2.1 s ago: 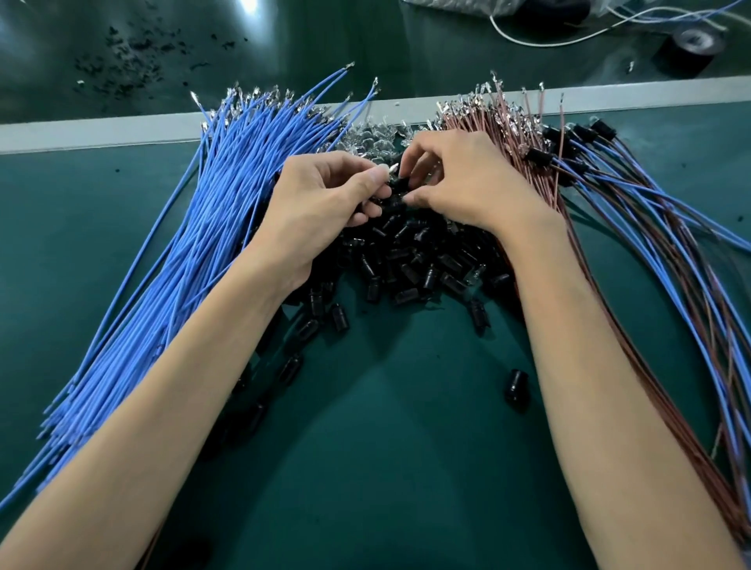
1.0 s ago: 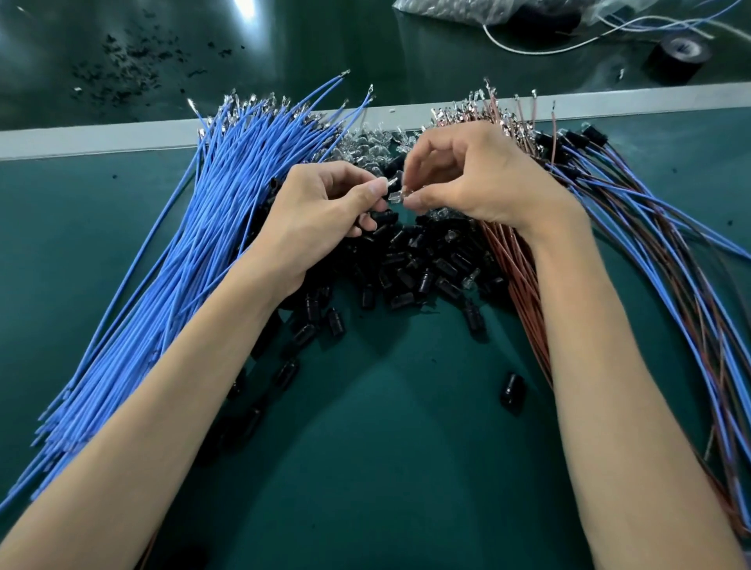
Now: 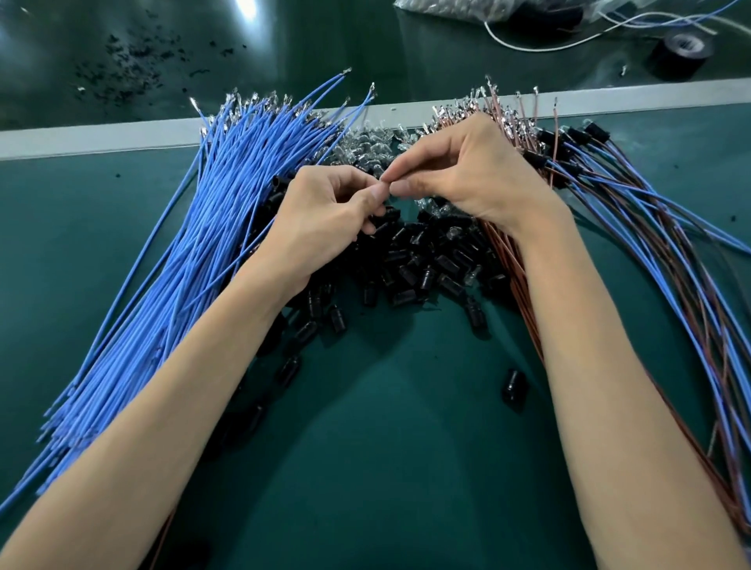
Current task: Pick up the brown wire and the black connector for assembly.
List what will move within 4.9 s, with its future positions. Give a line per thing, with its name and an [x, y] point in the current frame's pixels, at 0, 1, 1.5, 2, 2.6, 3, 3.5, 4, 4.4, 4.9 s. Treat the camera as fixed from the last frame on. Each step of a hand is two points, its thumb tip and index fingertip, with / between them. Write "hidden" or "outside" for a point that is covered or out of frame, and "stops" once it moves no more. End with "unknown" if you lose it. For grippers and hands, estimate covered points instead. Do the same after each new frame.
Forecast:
blue and brown wire pair with black connector: [162, 536] [163, 532] [158, 539] [152, 547] [151, 549] [157, 544] [159, 547] [375, 183] stops
left hand: [383, 184]/[392, 197] [382, 175]/[387, 195] [374, 169]/[379, 187] [377, 165]/[384, 178] [383, 166]/[380, 177] [390, 174]/[392, 177] [389, 175]/[386, 177] [385, 181]/[376, 179] [380, 178]/[371, 180] [377, 182]/[368, 184]
right hand: [392, 197]/[380, 170] [389, 191]/[379, 162] [383, 175]/[378, 150] [382, 176]/[374, 154] [388, 177]/[379, 164] [400, 165]/[396, 159] [392, 168]/[383, 160] [388, 188]/[384, 179] [382, 181]/[381, 174] [383, 181]/[381, 176]

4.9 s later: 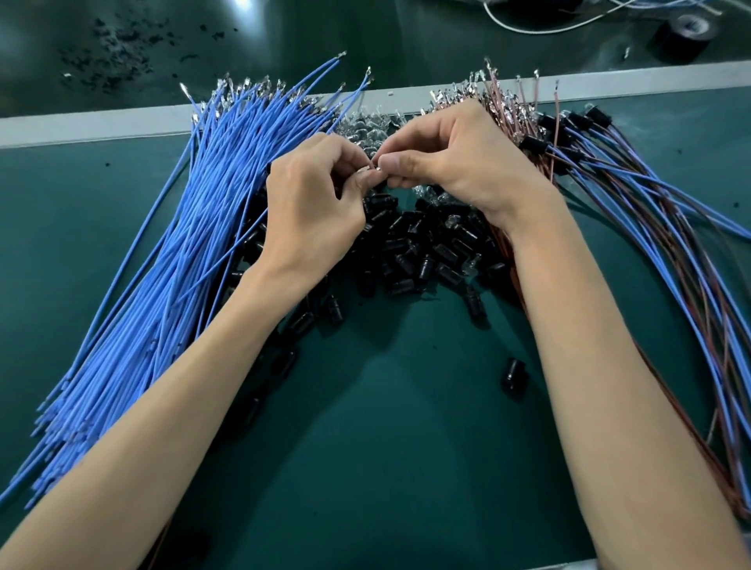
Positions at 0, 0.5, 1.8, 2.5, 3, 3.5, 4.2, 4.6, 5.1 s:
blue and brown wire pair with black connector: [368, 168] [360, 164] [360, 168] [360, 168] [175, 518] [183, 494] [362, 170] [185, 497] [191, 471]
left hand: [373, 168]/[364, 171] [365, 168]/[358, 169] [371, 168]/[366, 172] [376, 168]/[366, 171] [370, 165]/[362, 168] [379, 167]/[364, 170] [380, 171]/[371, 169] [382, 165]/[377, 157] [382, 163]/[381, 163]
right hand: [379, 167]/[377, 162] [372, 161]/[368, 153] [370, 164]/[362, 158] [371, 172]/[365, 157] [366, 179]/[360, 153] [371, 170]/[365, 144] [385, 164]/[367, 147] [385, 169]/[377, 137] [383, 164]/[381, 149]

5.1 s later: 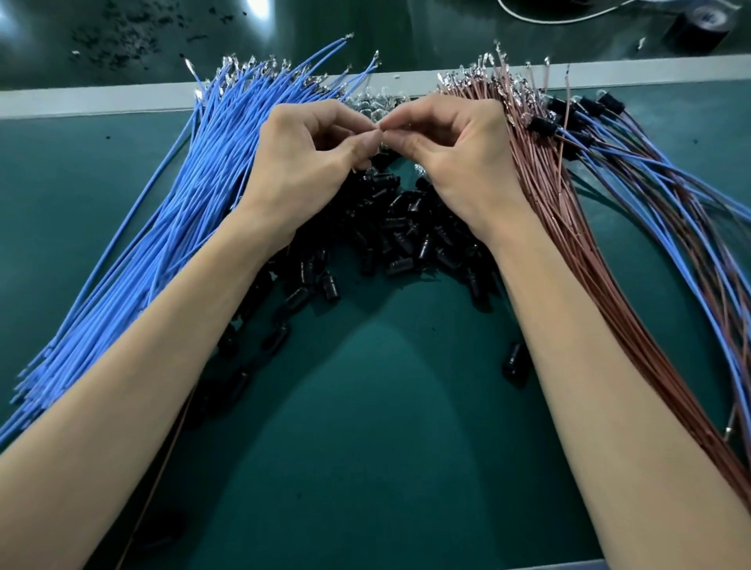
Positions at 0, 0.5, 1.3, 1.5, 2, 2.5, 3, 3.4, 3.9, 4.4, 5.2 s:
blue and brown wire pair with black connector: [171, 447] [165, 452] [301, 220] [276, 244] [273, 255] [276, 255] [277, 254] [273, 242] [398, 135] [391, 141] [388, 149]
small clear plastic insert: hidden [384, 141] [394, 139] [397, 139] [403, 138] [408, 138] [407, 143] [403, 139] hidden hidden hidden
left hand: [384, 136]/[383, 136] [390, 122]/[390, 141] [393, 146]/[389, 165] [390, 132]/[397, 156] [370, 192]/[374, 203] [376, 174]/[376, 194] [386, 173]/[386, 188] [386, 164]/[385, 180] [391, 137]/[394, 159] [380, 145]/[397, 157] [380, 137]/[390, 160]
right hand: [385, 139]/[384, 123] [391, 141]/[399, 109] [383, 148]/[391, 94] [390, 140]/[392, 91] [404, 151]/[401, 106] [404, 152]/[403, 112] [398, 160]/[399, 120] [397, 154]/[396, 113] [395, 114]/[397, 98] [385, 112]/[386, 150] [380, 113]/[392, 125]

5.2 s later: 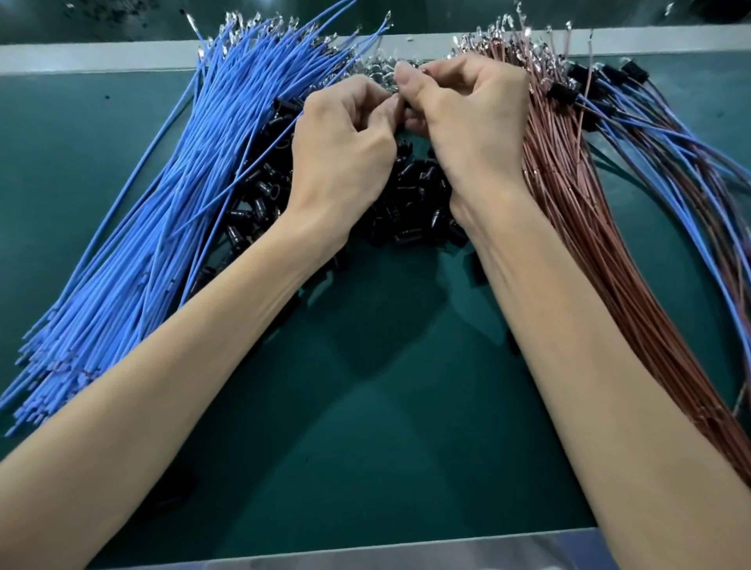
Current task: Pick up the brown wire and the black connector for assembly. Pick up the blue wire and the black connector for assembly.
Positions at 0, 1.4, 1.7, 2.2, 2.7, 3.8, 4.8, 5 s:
blue and brown wire pair with black connector: [401, 114] [264, 274] [413, 77] [472, 281] [680, 120] hidden hidden hidden
black connector sleeve: hidden hidden hidden hidden hidden hidden [406, 170] [425, 149]
left hand: [393, 99]/[404, 125] [396, 75]/[402, 107] [418, 87]/[409, 109] [486, 181]/[506, 154] [474, 198]/[491, 186] [421, 172]/[419, 167] [429, 147]/[413, 160] [442, 127]/[430, 144]
right hand: [394, 74]/[406, 88] [422, 61]/[417, 76] [416, 53]/[401, 78] [455, 34]/[443, 41] [547, 74]/[539, 55] [436, 119]/[444, 109] [530, 72]/[525, 105] outside

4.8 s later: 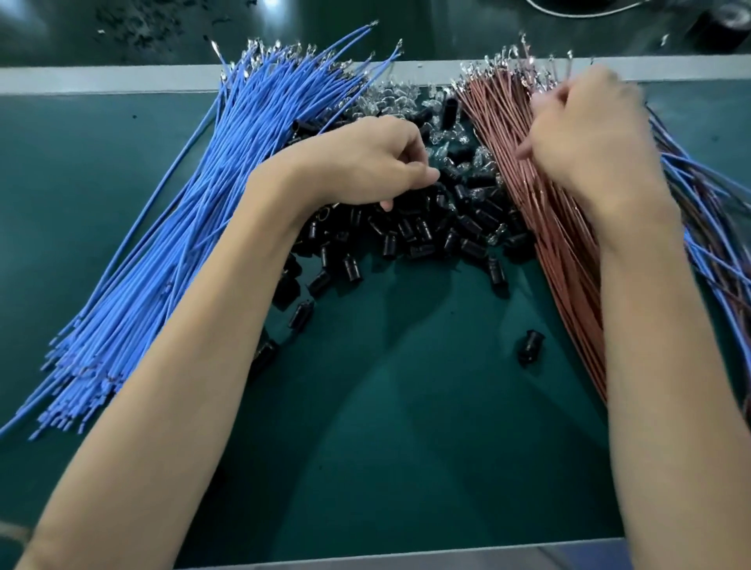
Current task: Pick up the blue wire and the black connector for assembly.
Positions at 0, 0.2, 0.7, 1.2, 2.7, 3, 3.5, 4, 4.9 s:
black connector sleeve: [418, 188] [437, 170] [434, 120] [436, 138] [404, 146] [405, 146] [413, 142] stops
brown wire: hidden [467, 216] [411, 48] [415, 68] [448, 44] [445, 48] [459, 57] [442, 87] [437, 94]
left hand: [440, 167]/[424, 179] [454, 150]/[442, 165] [433, 113]/[440, 127] [447, 157]/[439, 143] [419, 163]/[412, 154] [419, 160]/[417, 154] [423, 152]/[420, 152] [430, 150]/[422, 149] [444, 140]/[435, 150]
right hand: [535, 100]/[531, 129] [535, 17]/[529, 27] [434, 64]/[445, 116] [425, 124]/[424, 142] [411, 99]/[422, 94] [408, 111]/[419, 107] [414, 112]/[427, 110] [434, 57]/[439, 82] [415, 106]/[426, 116]

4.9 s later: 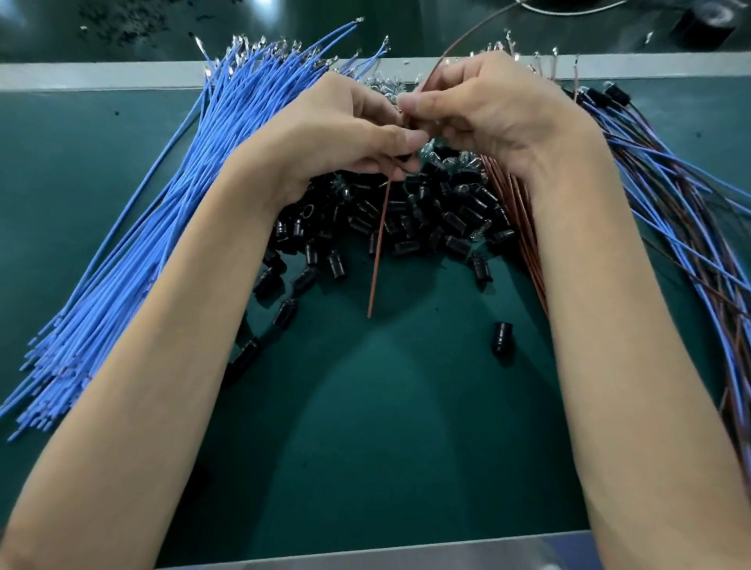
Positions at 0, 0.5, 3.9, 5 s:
black connector sleeve: [399, 138] [401, 140] hidden [400, 155]
brown wire: [420, 89] [385, 193] [364, 334] [345, 332]
blue wire: hidden hidden [388, 131] [470, 55]
left hand: [428, 136]/[420, 145] [428, 145]/[417, 156] [416, 156]/[411, 154] [415, 167]/[410, 166]
right hand: [399, 102]/[411, 111] [423, 74]/[429, 90] [368, 90]/[347, 104] [479, 84]/[472, 101]

